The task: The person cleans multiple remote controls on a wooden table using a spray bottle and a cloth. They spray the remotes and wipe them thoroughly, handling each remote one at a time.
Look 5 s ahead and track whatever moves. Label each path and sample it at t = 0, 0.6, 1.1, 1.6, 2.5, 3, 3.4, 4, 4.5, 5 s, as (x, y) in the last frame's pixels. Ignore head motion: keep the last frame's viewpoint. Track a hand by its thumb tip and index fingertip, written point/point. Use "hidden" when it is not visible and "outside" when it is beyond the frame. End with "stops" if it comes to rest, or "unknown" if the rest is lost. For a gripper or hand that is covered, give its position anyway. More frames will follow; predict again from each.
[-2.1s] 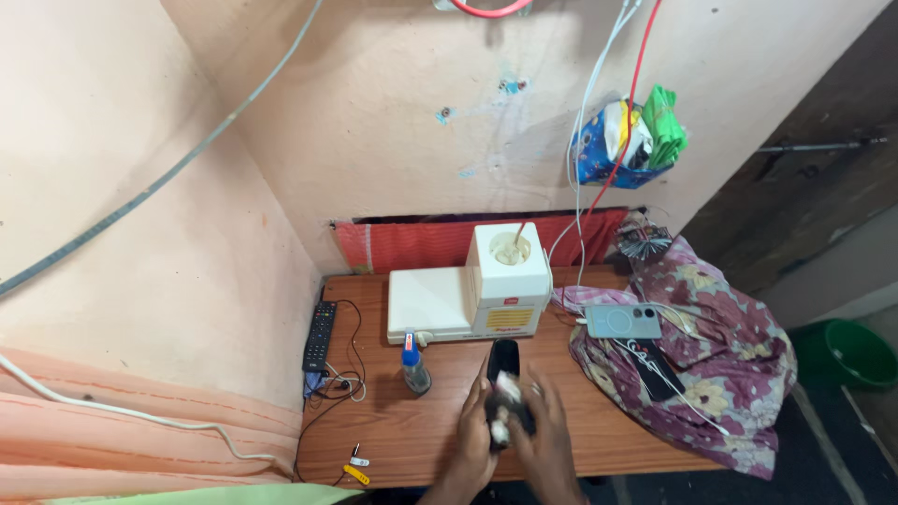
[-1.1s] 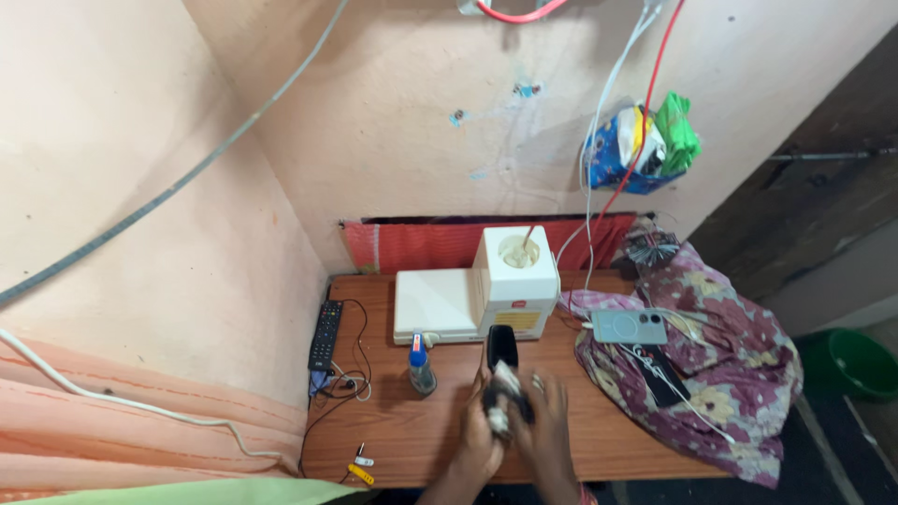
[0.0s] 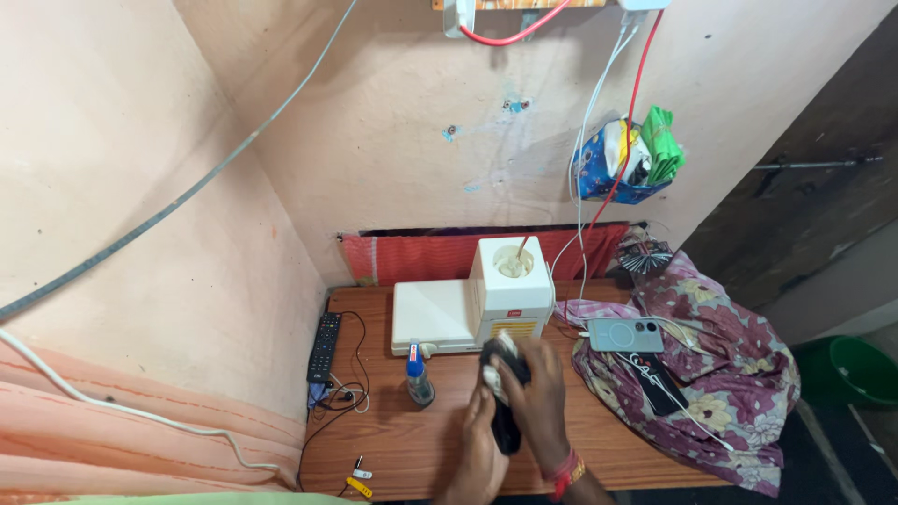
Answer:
black remote with colored buttons: (502, 400) (509, 416) (505, 423) (527, 426) (515, 420) (510, 420) (487, 407) (487, 404) stops
black and white cloth: (504, 365) (512, 354) (515, 391) (542, 365) (531, 384) (524, 387) (497, 453) (495, 386) (514, 406) (512, 396)
left hand: (484, 390)/(494, 364) (495, 405)/(505, 377) (498, 400)/(506, 392) (509, 409)/(534, 418) (492, 401)/(521, 399) (486, 401)/(515, 399) (461, 396)/(499, 398) (469, 392)/(489, 380) (462, 384)/(498, 379) (467, 388)/(498, 380)
right hand: (498, 364)/(514, 343) (506, 356)/(519, 333) (511, 400)/(526, 367) (534, 364)/(549, 341) (524, 385)/(538, 364) (519, 387)/(530, 363) (491, 450)/(501, 416) (479, 400)/(498, 353) (504, 418)/(520, 387) (502, 406)/(517, 373)

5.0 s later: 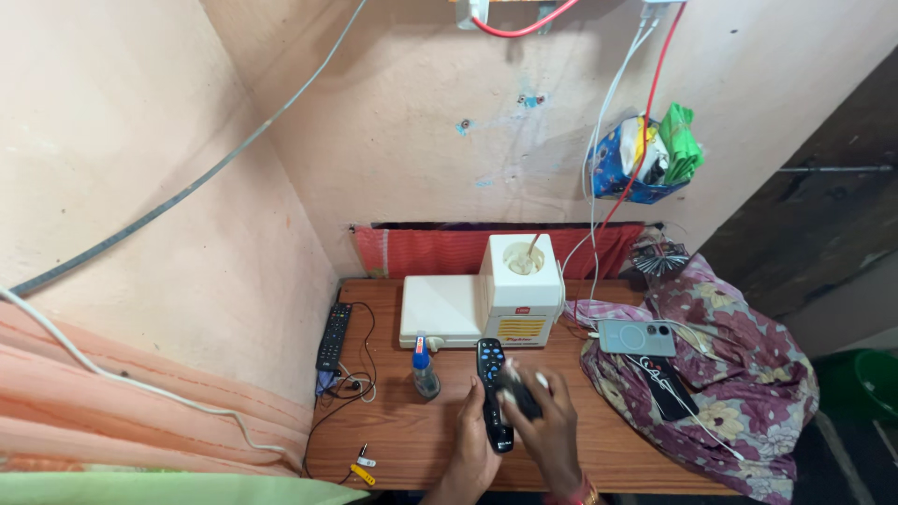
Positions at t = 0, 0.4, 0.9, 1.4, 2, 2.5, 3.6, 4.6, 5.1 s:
black and white cloth: (516, 393) (506, 418) (503, 424) (498, 410) (515, 422) (521, 429) (517, 435) (520, 353) (522, 360)
left hand: (472, 383)/(503, 376) (463, 372)/(498, 373) (465, 381)/(501, 386) (465, 388)/(495, 387) (477, 390)/(508, 393) (479, 386)/(516, 392) stops
right hand: (506, 402)/(523, 369) (494, 429)/(510, 390) (491, 436)/(501, 396) (486, 423)/(502, 386) (504, 433)/(515, 395) (509, 442)/(523, 404) (503, 445)/(521, 409) (511, 360)/(527, 329) (513, 363)/(531, 337)

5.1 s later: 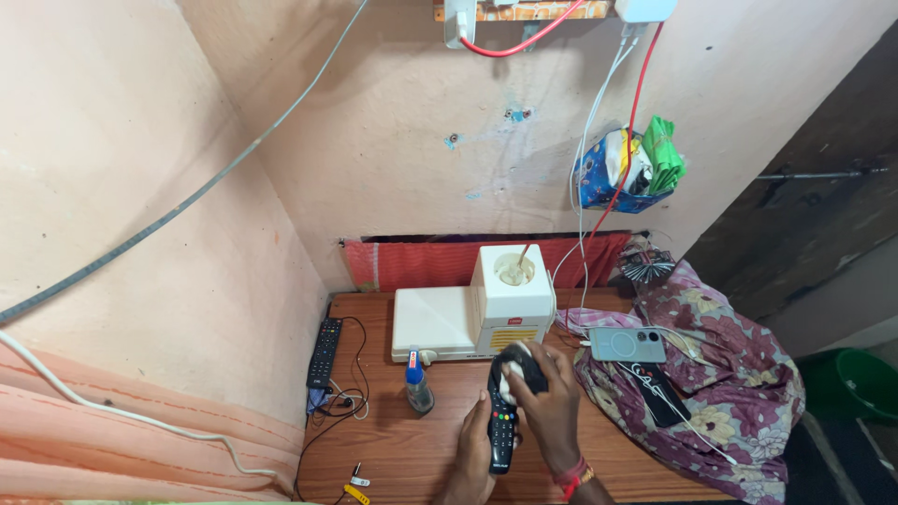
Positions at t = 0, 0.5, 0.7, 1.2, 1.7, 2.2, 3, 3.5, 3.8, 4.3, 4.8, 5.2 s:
black remote with colored buttons: (502, 415) (494, 403) (496, 402) (498, 401) (487, 397) (486, 402) (443, 444) (428, 443) (415, 440) (413, 420) (409, 429) (408, 428)
black and white cloth: (518, 372) (519, 403) (518, 370) (514, 378) (495, 429) (523, 388) (501, 423) (482, 418) (480, 417) (481, 420) (506, 423) (526, 412)
left hand: (479, 394)/(507, 398) (471, 383)/(500, 381) (472, 384)/(502, 386) (474, 383)/(504, 382) (461, 381)/(491, 391) (462, 383)/(496, 388) (411, 426)/(442, 422) (388, 428)/(421, 420) (379, 430)/(411, 432) (405, 410)/(393, 407) (405, 416)/(381, 414) (443, 366)/(423, 337)
right hand: (509, 375)/(526, 348) (507, 406)/(526, 373) (505, 373)/(523, 345) (504, 380)/(522, 349) (487, 437)/(501, 402) (510, 391)/(529, 359) (497, 427)/(511, 401) (478, 421)/(491, 395) (475, 419)/(487, 386) (476, 422)/(489, 393) (495, 417)/(506, 397) (527, 403)/(522, 394)

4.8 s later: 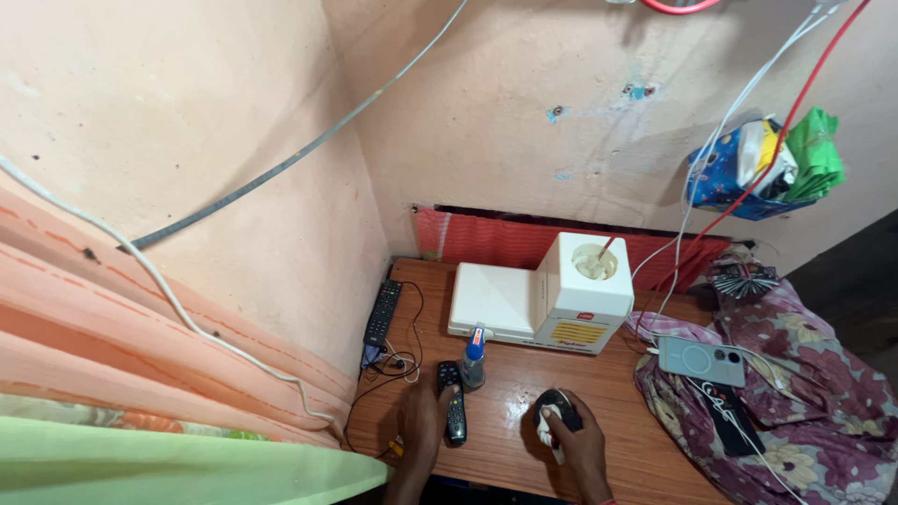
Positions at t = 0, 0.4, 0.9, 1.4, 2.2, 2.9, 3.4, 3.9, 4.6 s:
black remote with colored buttons: (452, 403) (452, 402) (452, 402) (452, 402) (452, 402) (452, 402) (452, 402) (455, 402) (510, 438)
black and white cloth: (556, 418) (580, 411) (618, 418) (631, 425) (624, 429) (632, 442) (648, 452) (658, 460) (647, 469)
spray bottle with blue nozzle: (473, 362) (475, 357) (556, 407) (606, 454) (607, 457) (564, 399) (574, 389) stops
left hand: (455, 392)/(431, 384) (502, 350)/(484, 317) (603, 409)/(582, 397) (634, 454)/(617, 428) (626, 456)/(611, 436) (587, 393)/(565, 379) (594, 387)/(573, 368) (488, 395)/(450, 364) (544, 431)/(528, 391)
right hand: (547, 410)/(558, 392) (583, 403)/(577, 392) (643, 409)/(608, 400) (651, 420)/(624, 401) (648, 425)/(622, 403) (661, 435)/(625, 417) (677, 449)/(641, 425) (685, 457)/(648, 433) (683, 472)/(637, 443)

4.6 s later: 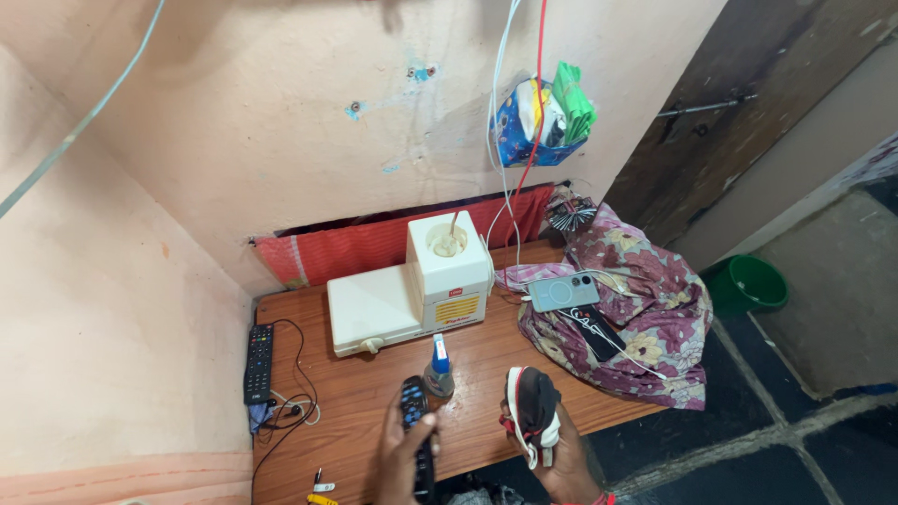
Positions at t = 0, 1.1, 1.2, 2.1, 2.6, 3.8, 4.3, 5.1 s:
black remote with colored buttons: (418, 436) (478, 414) (482, 426) (482, 407) (478, 395) (476, 383) (475, 389) (492, 406)
black and white cloth: (533, 410) (493, 433) (497, 424) (492, 445) (488, 459) (498, 428) (491, 453) (506, 375)
left hand: (433, 420)/(413, 387) (456, 395)/(471, 371) (462, 397)/(480, 373) (463, 391)/(478, 373) (454, 363)/(480, 356) (449, 358)/(470, 344) (449, 358)/(473, 355) (467, 378)/(484, 354)
right hand: (558, 399)/(521, 391) (484, 446)/(495, 399) (489, 437)/(501, 394) (483, 457)/(492, 413) (485, 466)/(495, 421) (493, 439)/(505, 400) (492, 457)/(497, 412) (497, 380)/(513, 346)

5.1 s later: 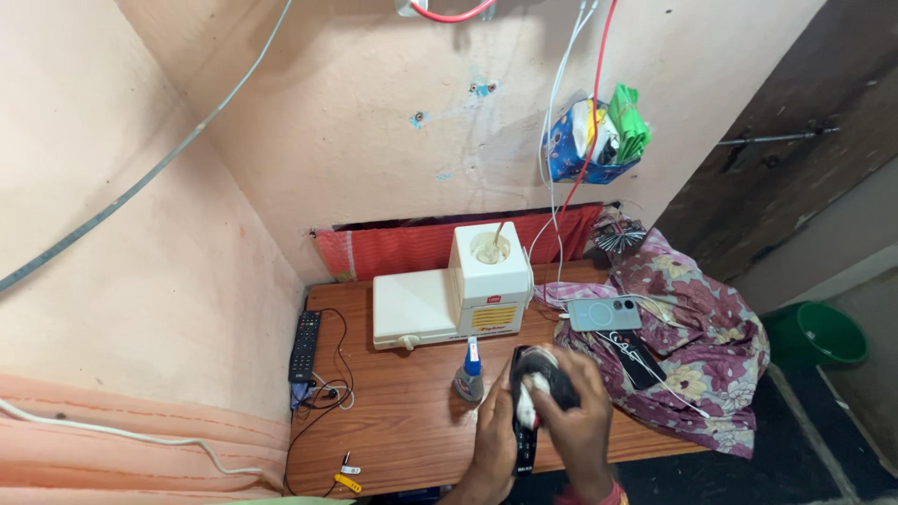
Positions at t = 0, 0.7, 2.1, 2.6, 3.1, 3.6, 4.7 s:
black remote with colored buttons: (523, 412) (531, 416) (499, 409) (500, 415) (489, 416) (486, 413) (476, 406)
black and white cloth: (540, 382) (552, 374) (509, 446) (509, 424) (502, 397) (492, 371) (485, 363)
left hand: (501, 380)/(520, 360) (510, 381)/(527, 359) (476, 374)/(508, 382) (476, 386)/(499, 380) (467, 380)/(491, 371) (461, 377)/(485, 372) (448, 367)/(479, 375)
right hand: (531, 385)/(550, 354) (543, 378)/(561, 346) (505, 460)/(517, 416) (507, 441)/(521, 402) (498, 417)/(510, 377) (491, 384)/(504, 350) (482, 376)/(496, 340)

